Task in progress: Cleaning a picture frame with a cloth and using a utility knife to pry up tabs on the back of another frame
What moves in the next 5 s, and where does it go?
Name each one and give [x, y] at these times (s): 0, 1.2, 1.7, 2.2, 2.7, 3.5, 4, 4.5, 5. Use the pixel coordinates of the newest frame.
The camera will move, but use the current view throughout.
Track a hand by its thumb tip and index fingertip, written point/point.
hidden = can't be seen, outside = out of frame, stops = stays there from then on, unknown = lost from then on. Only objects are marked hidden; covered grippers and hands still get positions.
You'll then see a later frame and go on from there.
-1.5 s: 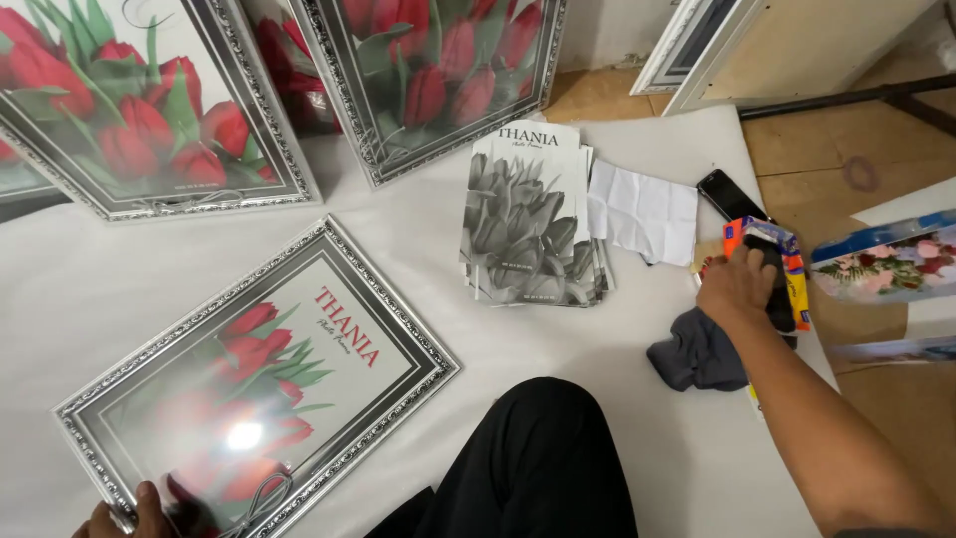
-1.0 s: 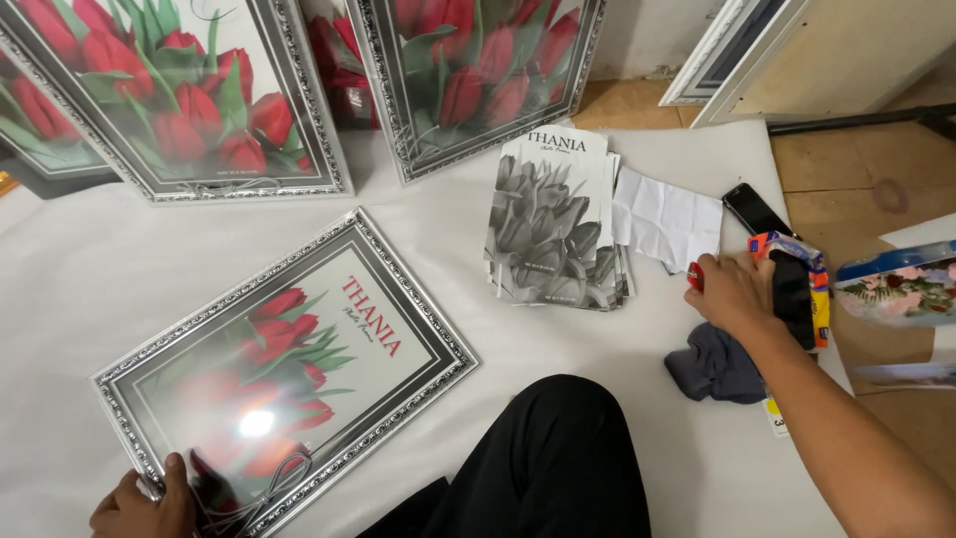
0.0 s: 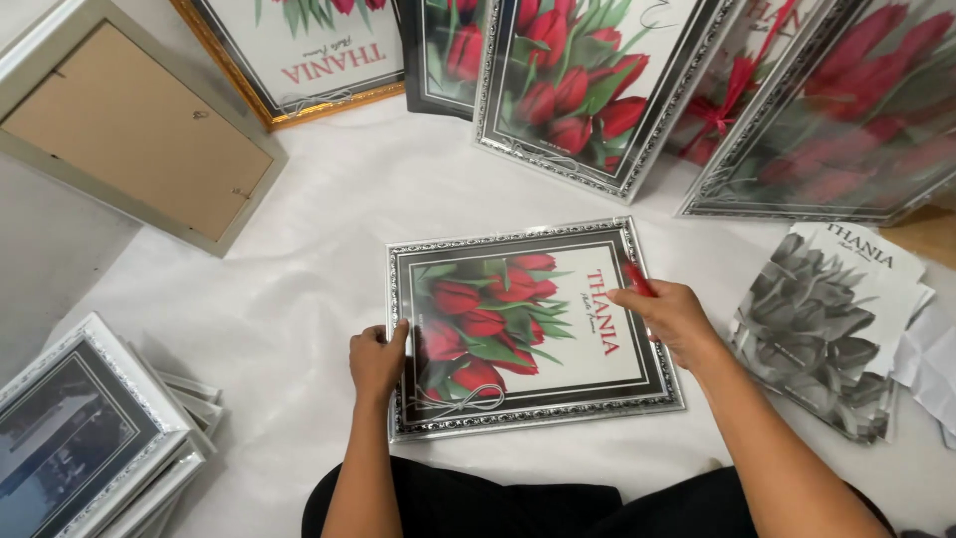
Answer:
silver picture frame with tulip print: [526, 329] [505, 332] [512, 333] [517, 327] [516, 325] [512, 323] [507, 324] [505, 324] [513, 321]
red utility knife: [638, 279] [673, 338] stops
dark grey cloth: hidden outside outside [516, 380] [445, 360] [478, 318] [504, 240] [630, 313] [494, 371]
left hand: [406, 319]/[384, 332] [414, 330]/[386, 337] [417, 330]/[387, 338] [393, 327]/[375, 325] [398, 305]/[381, 319] [357, 291]/[378, 319] stops
right hand: [619, 292]/[621, 293] outside outside [491, 395]/[505, 346] [430, 430]/[422, 405] [412, 366]/[405, 329] [465, 261]/[462, 237] [602, 339]/[599, 305] [443, 436]/[436, 386]

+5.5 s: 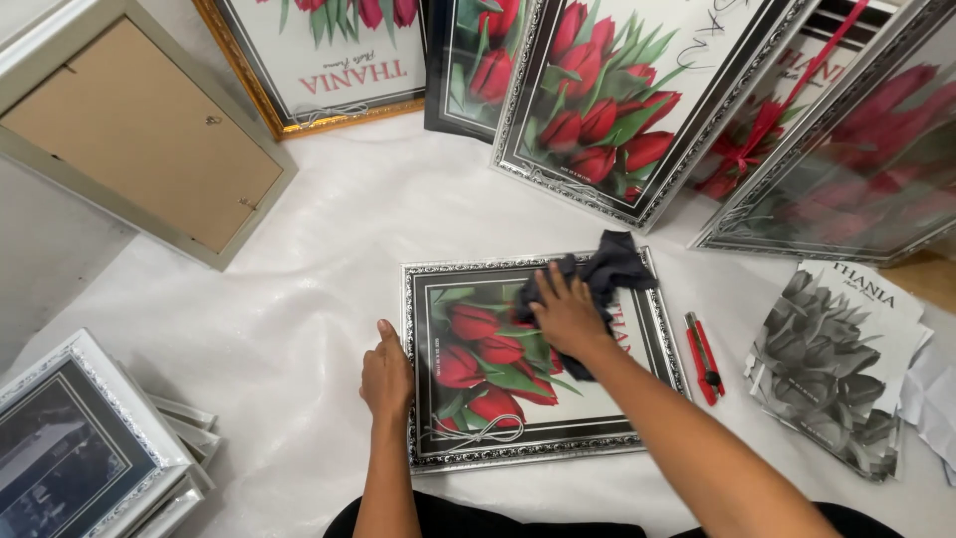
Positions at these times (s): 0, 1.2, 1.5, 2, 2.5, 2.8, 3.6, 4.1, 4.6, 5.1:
silver picture frame with tulip print: [541, 359] [543, 348] [536, 285] [553, 359] [538, 350] [533, 343] [542, 349] stops
dark grey cloth: [590, 291] [710, 362] [751, 339] [775, 370] [716, 381] [703, 378] [457, 415] [675, 401] [494, 386] [458, 302]
left hand: [380, 322]/[401, 342] [377, 322]/[383, 346] [236, 363]/[284, 394] [353, 331]/[361, 327] [404, 339]/[392, 331] [404, 341]/[391, 335] [413, 349]/[400, 345] [417, 346]/[397, 343] [390, 323]/[407, 347] [383, 319]/[412, 350]
right hand: [530, 310]/[535, 278] [699, 315]/[699, 325] [808, 241]/[784, 314] [725, 327]/[702, 302] [676, 338]/[673, 311] [672, 334]/[672, 309] [453, 502]/[439, 461] [672, 442]/[662, 395] [464, 453]/[436, 422] [412, 321]/[392, 291]

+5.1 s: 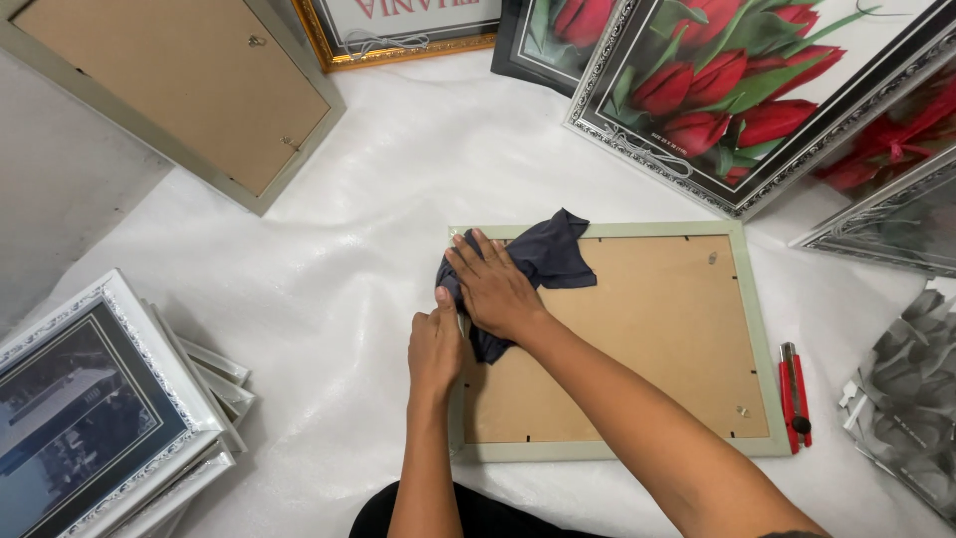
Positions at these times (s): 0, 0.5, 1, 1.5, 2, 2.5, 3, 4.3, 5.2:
red utility knife: [795, 398] [795, 398] [795, 398] [795, 398] [795, 398] [795, 398] [795, 398] [866, 358] [791, 296]
dark grey cloth: [515, 272] [612, 242] [528, 257] [706, 279] [650, 399] [509, 276] [708, 276] outside outside
left hand: [440, 285]/[462, 319] [443, 284]/[466, 321] [444, 283]/[460, 323] [439, 286]/[462, 327] [448, 285]/[461, 343] [431, 277]/[455, 317] [433, 279]/[448, 305] [421, 282]/[440, 303] [430, 285]/[444, 306]
right hand: [464, 286]/[445, 251] [552, 229]/[567, 193] [495, 267]/[490, 238] [688, 272]/[687, 241] [626, 439]/[607, 389] [469, 305]/[451, 271] [691, 272]/[685, 239] [838, 359]/[832, 341] [750, 312]/[747, 303]

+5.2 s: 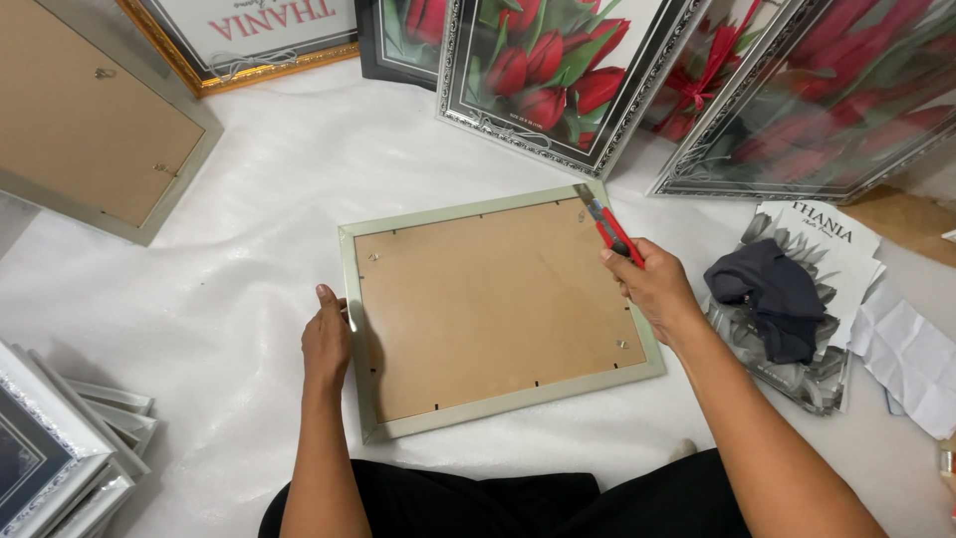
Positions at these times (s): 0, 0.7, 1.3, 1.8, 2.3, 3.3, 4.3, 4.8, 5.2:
red utility knife: [609, 229] [643, 245] [646, 245] [639, 237] [595, 205] [594, 204] [587, 199] [590, 206] [598, 239]
left hand: [318, 284]/[346, 306] [316, 284]/[343, 307] [318, 284]/[342, 311] [341, 289]/[340, 311] [365, 308]/[338, 313] stops
right hand: [604, 255]/[604, 249] [635, 275]/[642, 276] [635, 273]/[637, 279] [634, 266]/[639, 264] [625, 238]/[618, 211] [625, 235]/[618, 209] [621, 217]/[611, 205] [631, 224]/[620, 208] [641, 256]/[633, 239]

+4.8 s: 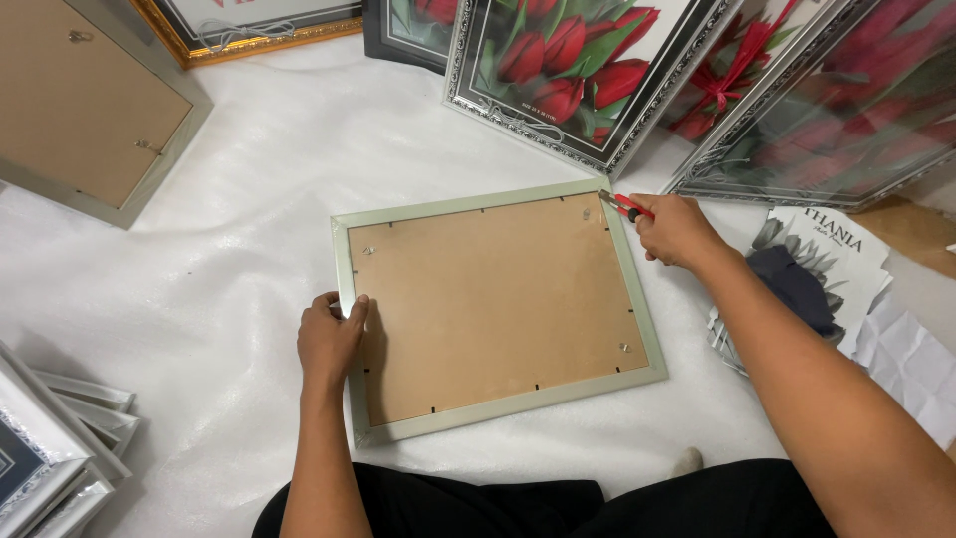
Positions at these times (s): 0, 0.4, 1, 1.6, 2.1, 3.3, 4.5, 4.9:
silver picture frame with tulip print: [494, 308] [489, 307] [486, 307] [471, 299] [459, 297] [457, 294] hidden hidden
red utility knife: [627, 208] [631, 239] [638, 275] [631, 284] [631, 281] [818, 319] [805, 479] [805, 479]
right hand: [645, 222]/[633, 204] [654, 256]/[646, 237] [660, 305]/[648, 277] [651, 339]/[645, 295] [659, 334]/[644, 292] [820, 371]/[822, 350] [885, 490]/[943, 457] outside

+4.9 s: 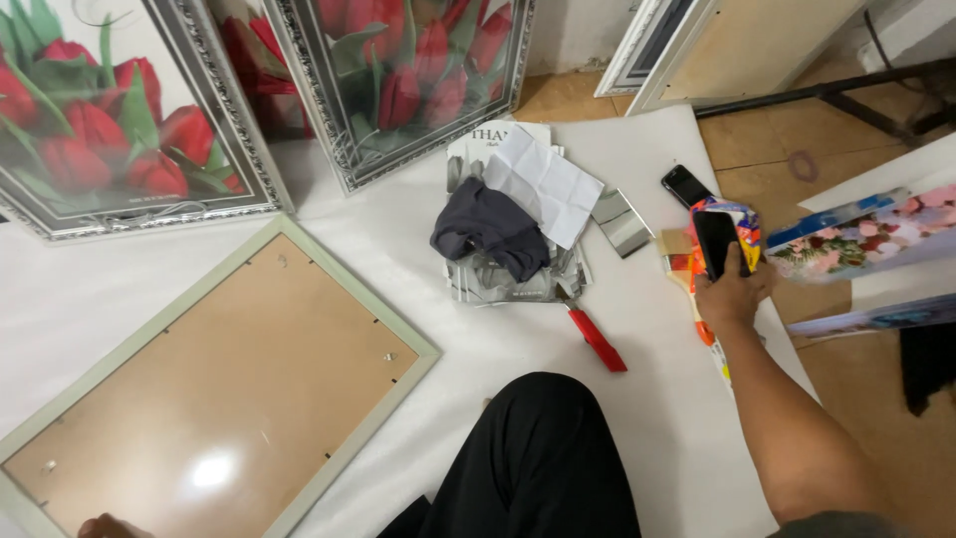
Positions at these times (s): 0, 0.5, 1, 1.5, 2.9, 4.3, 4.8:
silver picture frame with tulip print: hidden hidden [234, 424] [222, 419] [208, 421] stops
red utility knife: [593, 335] [579, 320] [569, 255] [61, 483] outside outside outside
right hand: [698, 273]/[732, 240] [569, 346]/[599, 320] [577, 286]/[566, 282] [72, 506]/[34, 475] outside outside outside

